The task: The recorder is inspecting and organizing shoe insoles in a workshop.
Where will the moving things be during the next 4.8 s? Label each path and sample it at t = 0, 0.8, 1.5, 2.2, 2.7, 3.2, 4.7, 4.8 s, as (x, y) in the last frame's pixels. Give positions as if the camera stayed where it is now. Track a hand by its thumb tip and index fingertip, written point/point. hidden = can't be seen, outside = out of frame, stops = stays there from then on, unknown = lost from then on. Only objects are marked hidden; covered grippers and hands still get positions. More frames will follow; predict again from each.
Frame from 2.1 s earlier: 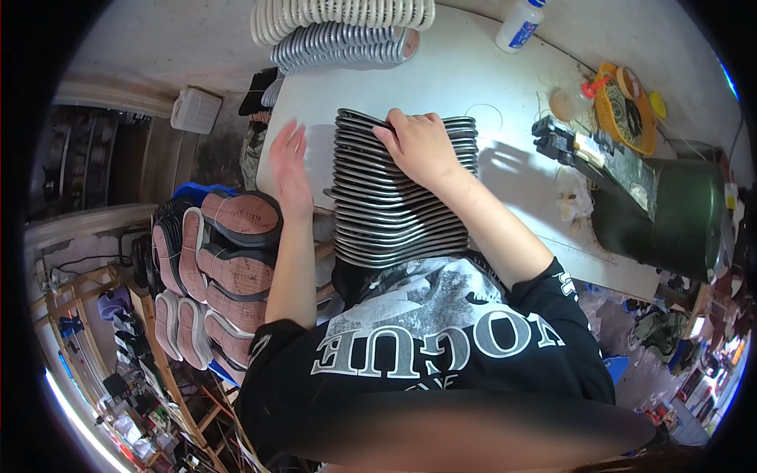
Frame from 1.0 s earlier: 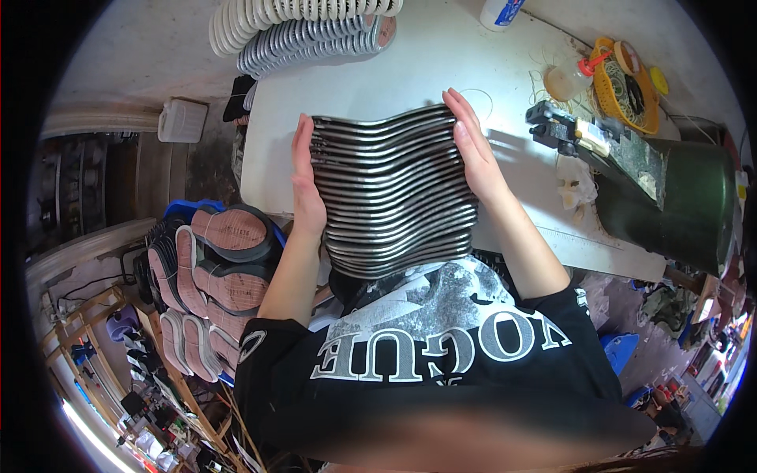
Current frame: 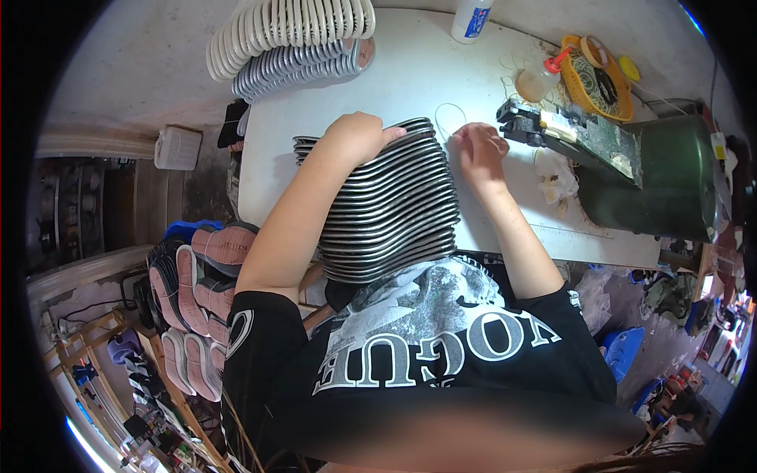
stack of dark silver-edged insoles: (386, 203) (388, 200) (387, 200) (386, 203) (380, 200) (356, 206) (338, 192) (350, 193)
thin pale rubber band: (451, 119) (449, 122) (465, 130) (413, 131) (401, 152) (375, 201) hidden hidden
left hand: (406, 132)/(373, 144) (409, 116)/(387, 131) (399, 113)/(402, 117) (427, 112)/(427, 112) (383, 146)/(357, 153) (339, 173)/(313, 172) (303, 215)/(293, 148) (306, 215)/(303, 154)
right hand: (458, 138)/(462, 137) (457, 119)/(453, 107) (467, 122)/(464, 105) (410, 132)/(419, 120) (415, 172)/(427, 122) (414, 249)/(442, 191) (432, 192)/(439, 140) (430, 188)/(434, 141)

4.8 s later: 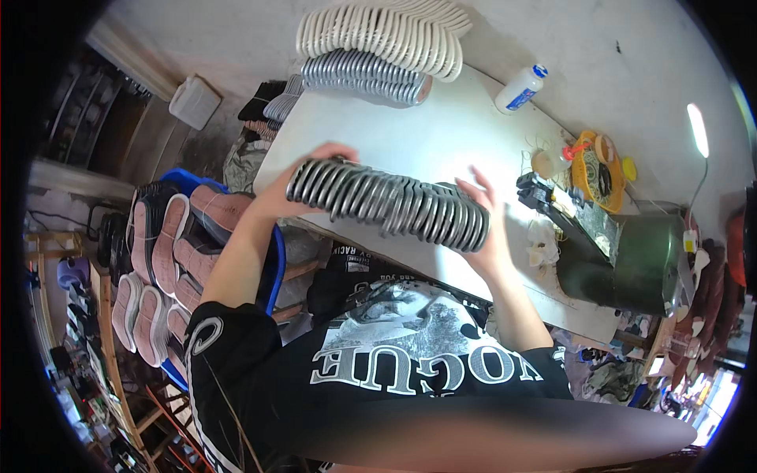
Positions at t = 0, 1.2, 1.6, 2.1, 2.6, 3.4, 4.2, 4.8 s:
stack of dark silver-edged insoles: (388, 205) outside outside outside stops
stack of pink insoles with dark borders: hidden hidden hidden (189, 374) (203, 361) (218, 340) (217, 347) (213, 347)
white rubber band: hidden hidden hidden hidden (193, 337) (204, 320) (206, 330) (204, 330)
left hand: (341, 209)/(357, 153) outside outside (147, 290)/(151, 284) (176, 350)/(188, 350) (193, 326)/(203, 329) (196, 314)/(208, 316) (192, 324)/(205, 323)
right hand: (450, 224)/(469, 187) (526, 21)/outside (477, 22)/(481, 10) (347, 237)/(332, 213) (311, 234)/(301, 227) (343, 222)/(337, 221) (367, 223)/(361, 224) (368, 229)/(362, 230)

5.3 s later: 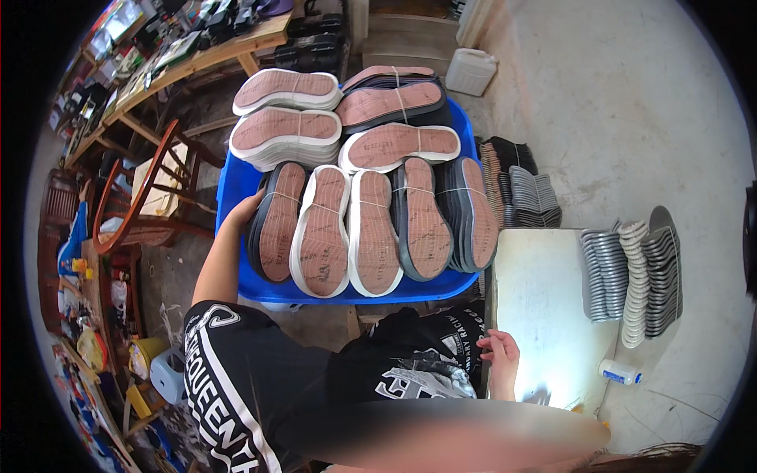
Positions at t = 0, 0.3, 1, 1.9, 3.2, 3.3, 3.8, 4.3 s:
stack of pink insoles with dark borders: (274, 224) (273, 230) (239, 212) (549, 365) (528, 335) (528, 334) (532, 331) (532, 325)
white rubber band: (278, 199) (275, 204) (239, 209) (578, 368) (549, 292) (551, 295) (563, 293) hidden
right hand: (495, 338)/(490, 332) (493, 334)/(487, 328) (500, 348)/(494, 340) (528, 420)/(576, 408) (570, 300)/(564, 303) (570, 306)/(564, 309) (588, 314)/(586, 316) (598, 344)/(596, 345)

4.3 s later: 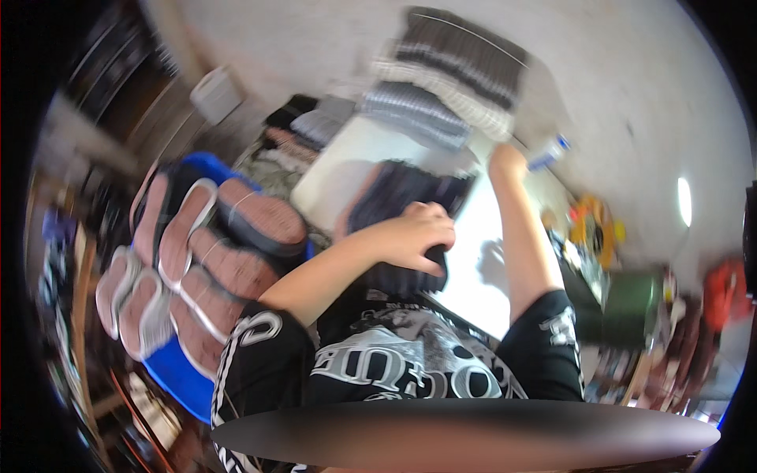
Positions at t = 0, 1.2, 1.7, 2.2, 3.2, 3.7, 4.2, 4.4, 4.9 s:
pink insole with gray border: hidden (514, 279) (540, 259) (574, 267) (568, 266) (557, 271) (556, 254) (552, 245) (552, 253)
left hand: (439, 275)/(446, 248) (515, 262)/(507, 240) (545, 271)/(546, 246) (545, 272)/(537, 271) (563, 262)/(541, 277) (569, 273)/(566, 263) (570, 260)/(565, 246) (565, 236)/(560, 226) (564, 232)/(554, 222)
right hand: (498, 158)/(500, 159) (529, 304)/(525, 301) (532, 280)/(520, 273) (565, 289)/(556, 279) (566, 287)/(556, 276) (556, 291)/(536, 289) (547, 286)/(539, 284) (544, 294)/(537, 282) (546, 296)/(538, 288)

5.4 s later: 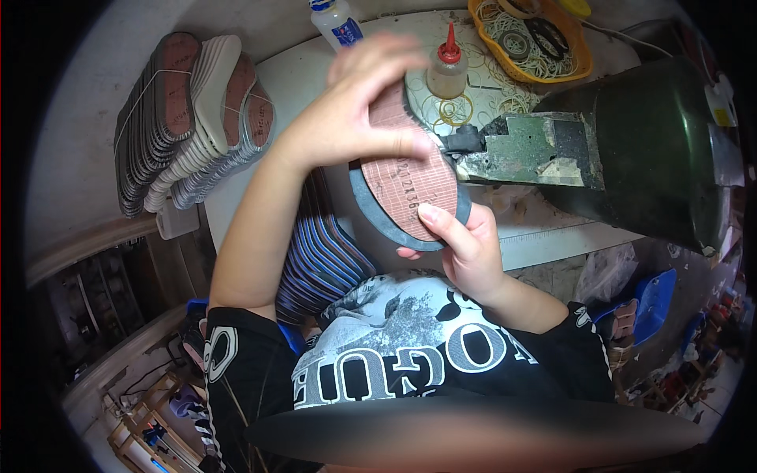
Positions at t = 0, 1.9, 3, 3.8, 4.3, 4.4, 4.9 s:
pink insole with gray border: (405, 160) (363, 197) (424, 168) (412, 175) (377, 229) (394, 238) (447, 208)
left hand: (420, 130)/(410, 77) (397, 151)/(358, 158) (406, 108)/(365, 134) (417, 167)/(391, 134) (423, 168)/(381, 186) (431, 163)/(387, 194) (429, 142)/(379, 183)
right hand: (430, 206)/(409, 208) (433, 154)/(411, 169) (430, 239)/(410, 248) (455, 174)/(419, 188) (439, 170)/(421, 184) (440, 170)/(424, 186) (488, 247)/(467, 247)

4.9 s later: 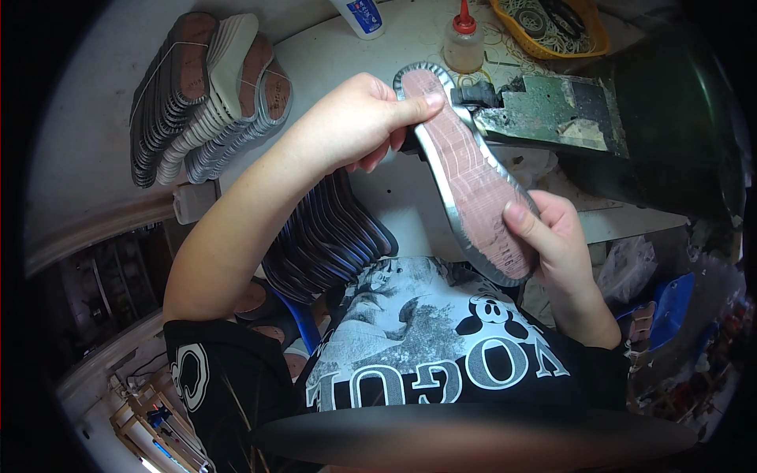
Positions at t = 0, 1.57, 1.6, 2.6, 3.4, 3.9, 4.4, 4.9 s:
pink insole with gray border: (465, 169) (373, 204) (372, 204) (389, 191) (419, 138) (393, 168) (396, 168) hidden
pink insole with gray border: hidden hidden hidden hidden hidden (356, 186) (372, 191) (387, 204)
left hand: (445, 103)/(395, 145) (368, 178)/(372, 141) (366, 178)/(372, 142) (380, 152)/(381, 131) (400, 63)/(376, 80) (353, 199)/(333, 171) (343, 178)/(310, 161) (391, 197)/(382, 170)
right hand: (508, 210)/(486, 214) (414, 188)/(423, 181) (412, 189)/(423, 182) (453, 196)/(475, 169) (447, 177)/(432, 180) (394, 217)/(406, 188) (399, 228)/(401, 219) (405, 227)/(394, 240)

